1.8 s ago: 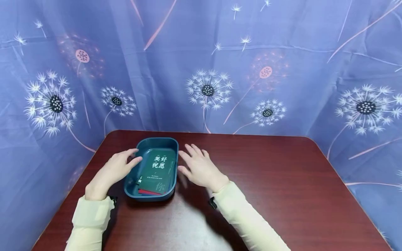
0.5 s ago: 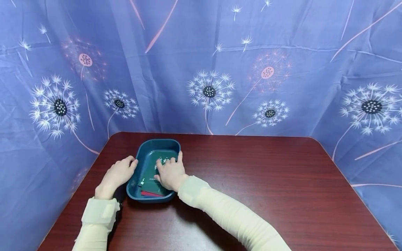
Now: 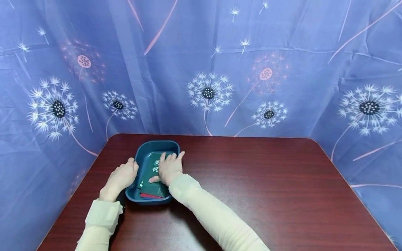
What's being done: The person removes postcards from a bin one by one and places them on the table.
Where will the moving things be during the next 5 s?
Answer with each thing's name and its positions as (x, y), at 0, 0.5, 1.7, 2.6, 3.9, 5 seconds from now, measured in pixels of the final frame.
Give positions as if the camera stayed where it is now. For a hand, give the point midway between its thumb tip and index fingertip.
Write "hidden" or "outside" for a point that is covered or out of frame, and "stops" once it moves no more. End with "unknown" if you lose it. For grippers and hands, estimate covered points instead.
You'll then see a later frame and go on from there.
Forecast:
green postcard with four large white characters: (153, 174) (153, 173) (153, 171) (172, 151) (204, 170) (198, 174)
right hand: (158, 166) (159, 167) (160, 157) (182, 146) (213, 166) (210, 173)

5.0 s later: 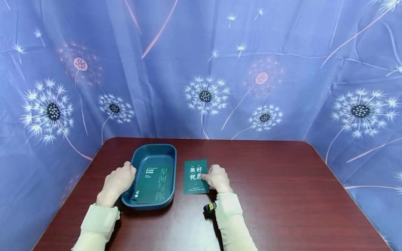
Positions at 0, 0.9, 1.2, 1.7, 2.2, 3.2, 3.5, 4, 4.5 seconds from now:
right hand: (207, 177) (195, 163) (180, 164) (161, 166) (155, 178) (151, 175) (152, 173) (160, 167) (159, 168)

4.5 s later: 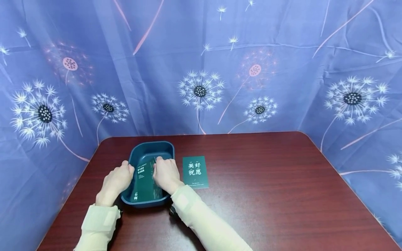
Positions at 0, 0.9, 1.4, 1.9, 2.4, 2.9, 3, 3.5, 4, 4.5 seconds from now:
green postcard with outlined vertical characters: (147, 181) (159, 164) (187, 159) (204, 167) (207, 169) (206, 170) stops
right hand: (157, 166) (170, 149) (199, 143) (214, 150) (217, 155) (214, 157) (214, 158) (214, 160) stops

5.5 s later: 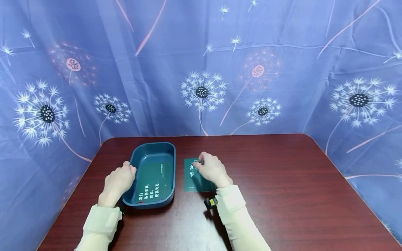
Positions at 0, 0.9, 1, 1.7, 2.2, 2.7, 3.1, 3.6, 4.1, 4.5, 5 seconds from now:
green postcard with sideways white text: (151, 182) (151, 182) (151, 182) (147, 183) (147, 183) (148, 182) (148, 180) (148, 178) (147, 171) (153, 166) (171, 163)
right hand: (198, 163) (163, 175) (159, 177) (154, 175) (152, 175) (153, 177) (155, 173) (157, 171) (156, 166) (162, 159) (180, 159)

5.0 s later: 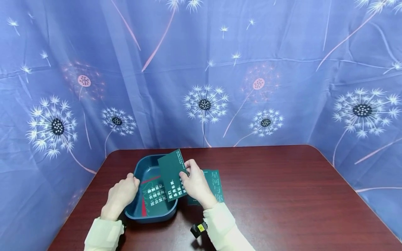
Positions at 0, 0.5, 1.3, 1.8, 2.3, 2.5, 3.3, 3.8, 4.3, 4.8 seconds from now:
green postcard with sideways white text: (174, 175) (185, 171) (214, 173) (222, 177) (222, 181) (220, 183) (218, 186) stops
right hand: (183, 171) (195, 168) (224, 165) (232, 169) (232, 174) (230, 176) (230, 180) (231, 183) (231, 180) (216, 174)

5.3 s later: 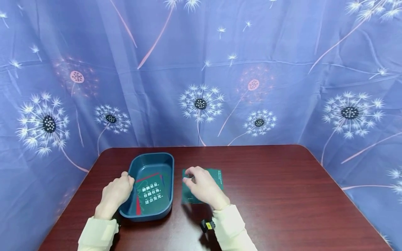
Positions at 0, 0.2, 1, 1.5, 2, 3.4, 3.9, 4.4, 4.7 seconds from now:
green postcard with three lines of white text: (151, 194) (151, 194) (147, 193) (145, 191) (146, 191) (148, 177) (163, 175) (191, 166) (204, 162)
right hand: (186, 178) (173, 182) (153, 196) (152, 189) (151, 188) (153, 177) (172, 174) (200, 162) (214, 158)

